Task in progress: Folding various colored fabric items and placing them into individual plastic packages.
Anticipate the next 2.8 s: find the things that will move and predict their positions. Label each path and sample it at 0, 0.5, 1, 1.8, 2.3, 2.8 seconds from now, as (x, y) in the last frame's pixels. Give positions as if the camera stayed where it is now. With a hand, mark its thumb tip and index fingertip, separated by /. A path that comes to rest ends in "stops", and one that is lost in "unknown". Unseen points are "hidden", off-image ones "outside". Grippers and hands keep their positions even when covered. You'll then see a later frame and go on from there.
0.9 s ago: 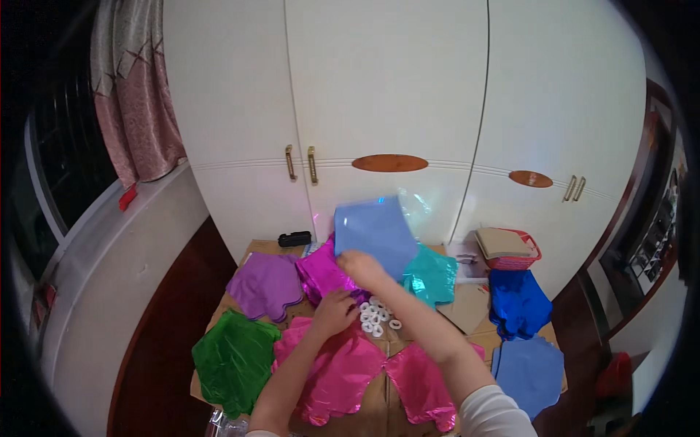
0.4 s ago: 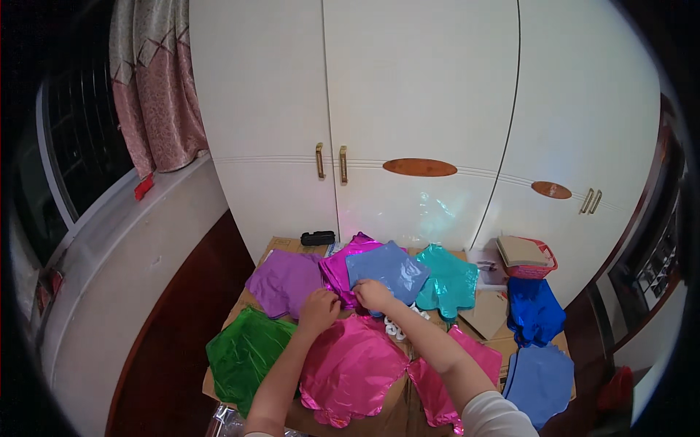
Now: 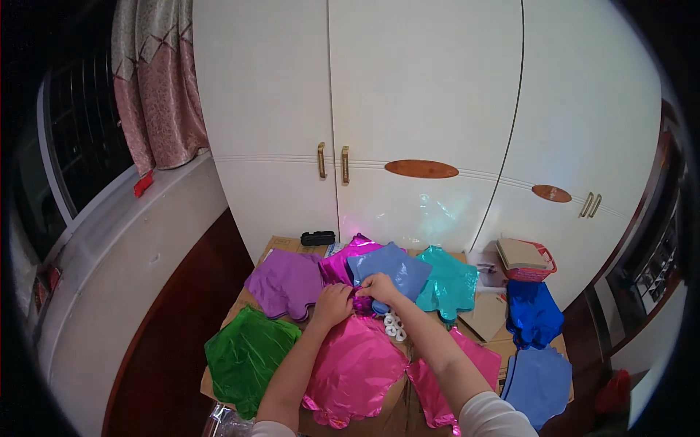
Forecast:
light blue foil star balloon: (390, 270) (400, 268) (445, 222) (315, 281) (302, 280) (310, 281)
magenta foil star balloon: (343, 265) (356, 266) (421, 195) (274, 268) (264, 274) (270, 271)
left hand: (351, 299)/(351, 288) (357, 304)/(354, 294) (356, 306)/(351, 294) (273, 328)/(265, 316) (275, 327)/(265, 310) (276, 325)/(266, 309)
right hand: (357, 294)/(364, 289) (373, 271)/(380, 273) (448, 200)/(450, 193) (283, 314)/(282, 310) (281, 309)/(279, 308) (280, 309)/(278, 306)

